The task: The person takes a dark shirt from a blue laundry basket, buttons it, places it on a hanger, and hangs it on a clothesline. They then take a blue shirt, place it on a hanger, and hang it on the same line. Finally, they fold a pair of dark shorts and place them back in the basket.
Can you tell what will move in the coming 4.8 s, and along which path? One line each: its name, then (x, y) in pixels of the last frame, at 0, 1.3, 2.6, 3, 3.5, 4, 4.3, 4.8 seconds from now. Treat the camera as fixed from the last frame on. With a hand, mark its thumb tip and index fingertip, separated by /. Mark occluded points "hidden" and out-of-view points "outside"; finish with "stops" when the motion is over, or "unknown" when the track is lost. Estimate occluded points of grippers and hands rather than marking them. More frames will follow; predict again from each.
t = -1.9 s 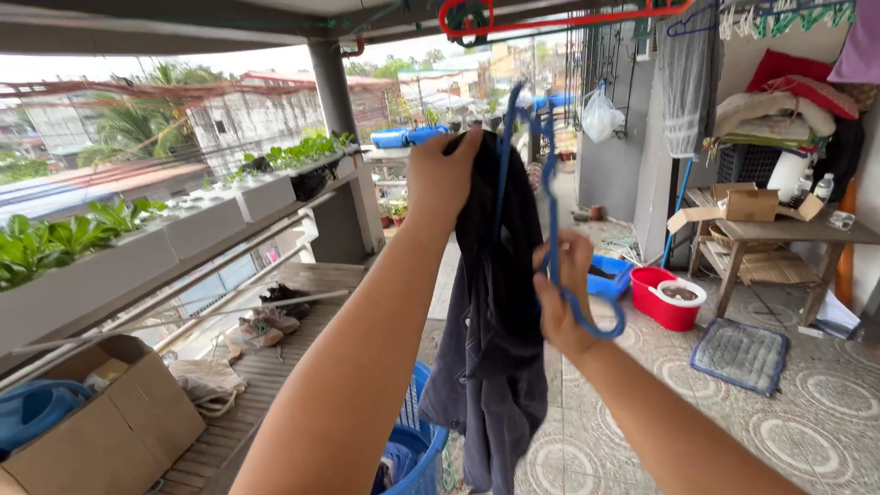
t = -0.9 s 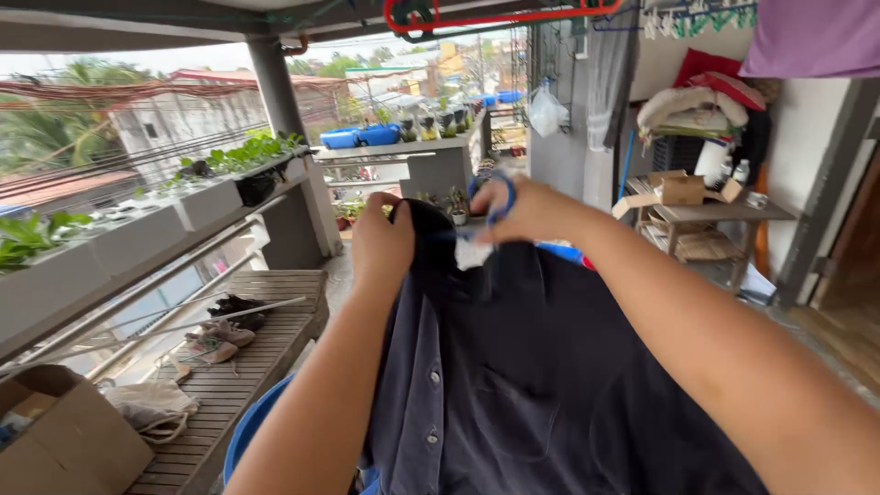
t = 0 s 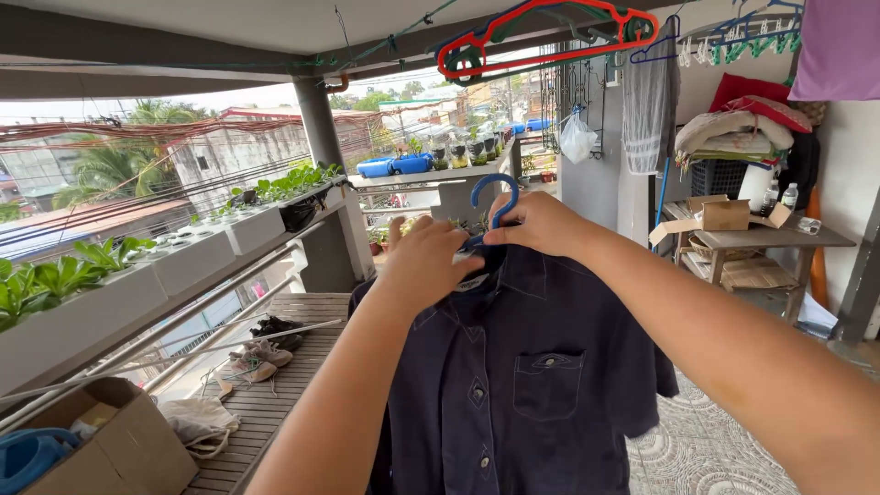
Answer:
dark button-up shirt: (509, 378) (454, 331) (434, 335) (445, 330) (427, 353) (443, 368) (432, 366) (436, 381)
blue plastic hanger: (491, 237) (426, 202) (417, 219) (421, 212) (419, 242) (414, 250) (399, 255) (407, 269)
left hand: (482, 256)/(465, 242) (408, 206)/(400, 222) (402, 221)/(393, 225) (406, 216)/(396, 227) (399, 246)/(386, 249) (393, 237)/(391, 237) (333, 229)/(340, 229) (369, 263)/(365, 269)
right hand: (481, 241)/(489, 237) (431, 300)/(430, 267) (498, 215)/(507, 225) (436, 254)/(452, 200) (473, 240)/(471, 239) (470, 243)/(478, 259) (447, 239)/(459, 257) (453, 241)/(463, 254)

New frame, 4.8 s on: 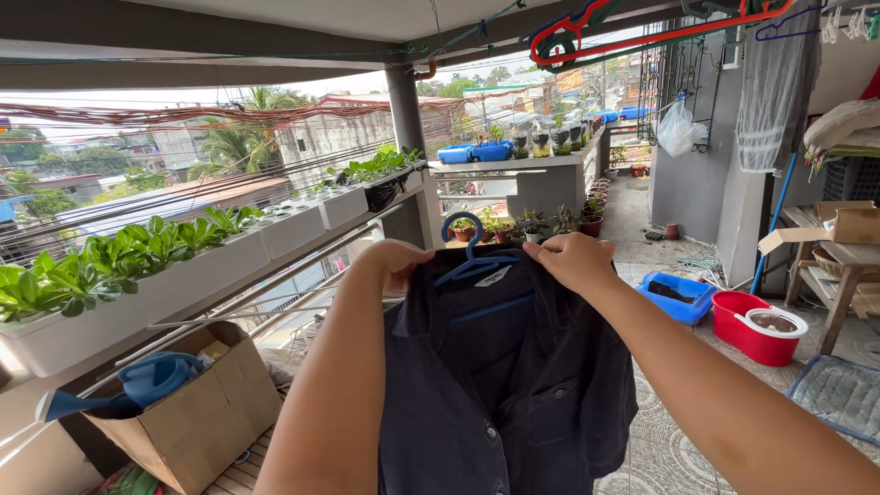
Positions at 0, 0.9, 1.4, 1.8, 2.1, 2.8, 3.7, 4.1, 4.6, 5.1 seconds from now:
dark button-up shirt: (495, 378) (490, 379) (398, 387) (272, 416) (100, 485) outside outside outside outside outside
blue plastic hanger: (474, 265) (466, 274) (347, 262) (191, 294) (41, 353) outside outside hidden hidden hidden
left hand: (438, 256)/(433, 261) (419, 265)/(407, 291) (288, 273)/(289, 303) (92, 304)/(94, 336) outside outside unknown
right hand: (524, 241)/(533, 254) (532, 242)/(536, 246) (444, 238)/(440, 239) (283, 274)/(280, 273) (84, 337)/(96, 321) outside outside outside outside outside

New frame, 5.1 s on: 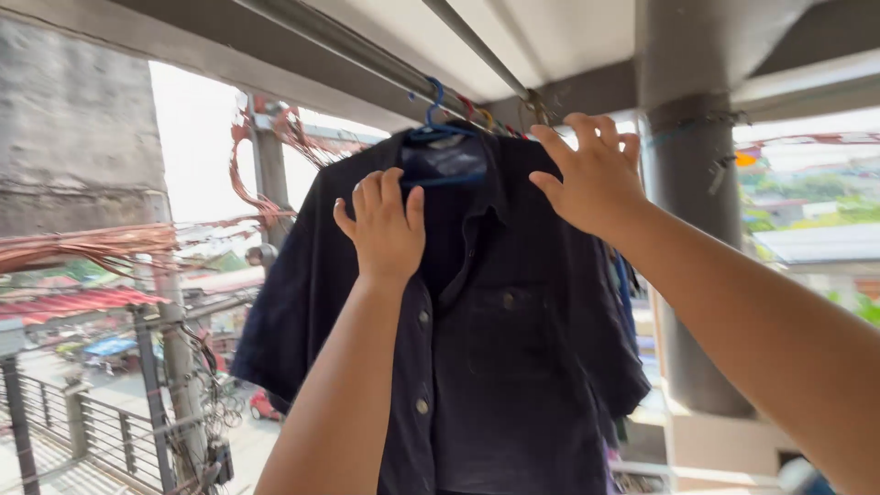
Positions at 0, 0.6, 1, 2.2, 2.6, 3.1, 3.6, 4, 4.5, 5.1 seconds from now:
left hand: (417, 187)/(396, 175) outside unknown

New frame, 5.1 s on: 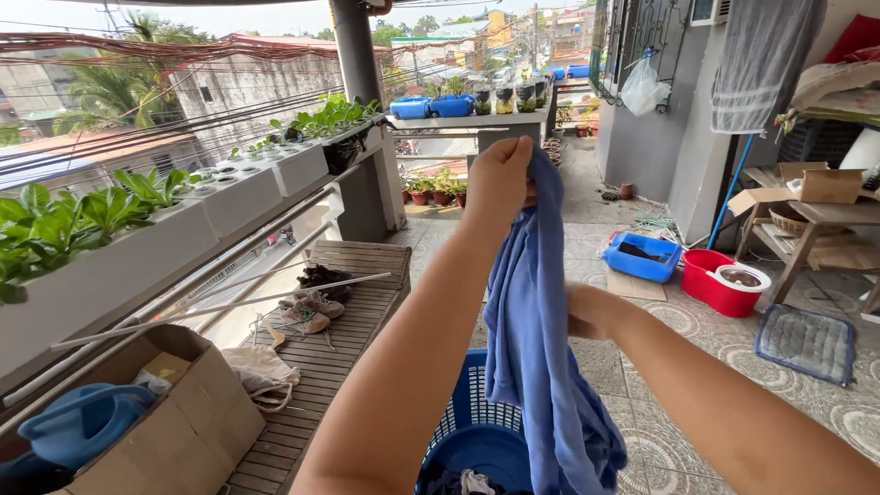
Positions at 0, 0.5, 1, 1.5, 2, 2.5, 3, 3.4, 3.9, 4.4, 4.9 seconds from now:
blue ribbed shirt: (543, 337) (558, 308) (614, 291) (611, 375) (572, 372) (623, 337) (619, 354) (603, 388) (622, 376) (587, 415) (587, 398)
left hand: (529, 141)/(536, 146) (492, 190)/(473, 185) (561, 289)/(556, 293) (601, 228)/(607, 241) (586, 219)/(576, 233) (643, 305)/(583, 282) (572, 257)/(578, 242) (594, 286)/(582, 264) (547, 309)/(552, 313) (550, 259)/(557, 267) (528, 326)/(514, 322)
right hand: (530, 295)/(524, 301) (602, 178)/(592, 176) (654, 108)/(634, 121) (689, 292)/(711, 293) (601, 365)/(600, 359) (652, 169)/(665, 183) (709, 189)/(717, 195) (647, 323)/(651, 313) (665, 253)/(659, 276) (653, 364)/(645, 351) (648, 286)/(639, 286)

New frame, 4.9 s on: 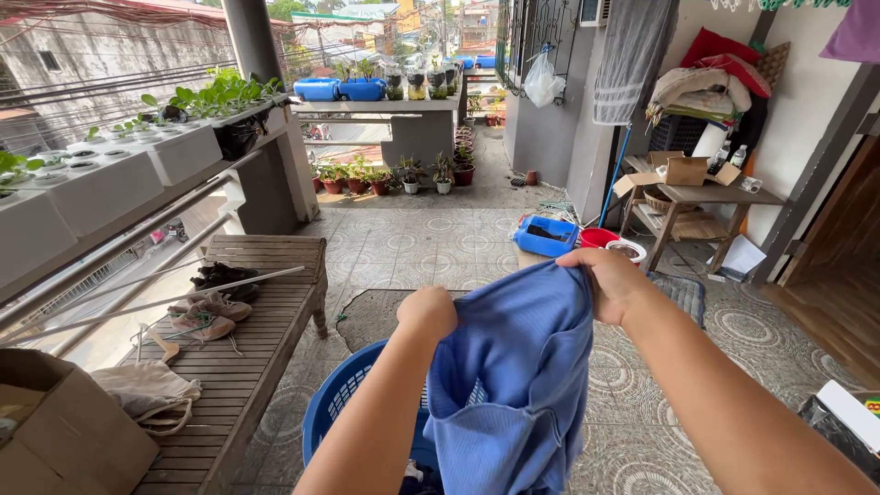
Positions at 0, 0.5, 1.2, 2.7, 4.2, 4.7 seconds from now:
blue ribbed shirt: (512, 378) (538, 394) (508, 376) (623, 241) (670, 327) (699, 310)
left hand: (453, 314)/(439, 311) (508, 372)/(513, 361) (477, 250)/(514, 263) (572, 285)/(580, 274) (687, 255)/(665, 243) (669, 259)/(619, 267)
right hand: (561, 265)/(552, 265) (600, 282)/(584, 283) (524, 315)/(512, 341) (743, 61)/(743, 66) (648, 341)/(630, 334) (773, 247)/(803, 228)

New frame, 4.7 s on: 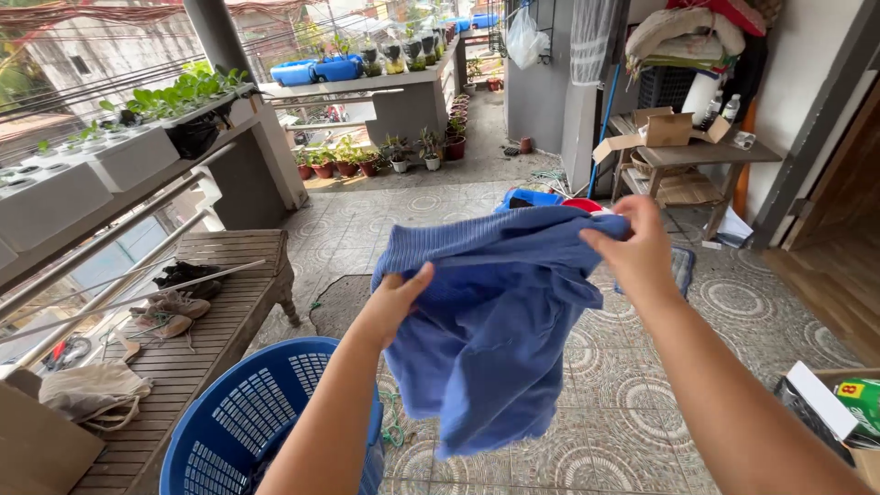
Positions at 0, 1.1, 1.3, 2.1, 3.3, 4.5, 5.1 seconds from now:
blue ribbed shirt: (488, 316) (543, 348) (525, 339) (524, 377) (551, 341) (511, 350) (588, 349)
left hand: (442, 263)/(425, 267) (563, 347)/(531, 265) (522, 306)/(517, 268) (460, 318)/(456, 333) (504, 246)/(496, 243) (421, 295)/(398, 308) (526, 201)/(524, 205)
right hand: (574, 242)/(609, 218) (552, 211)/(547, 203) (557, 207)/(546, 196) (543, 302)/(532, 301) (621, 224)/(617, 204) (626, 215)/(627, 217) (586, 278)/(579, 280)

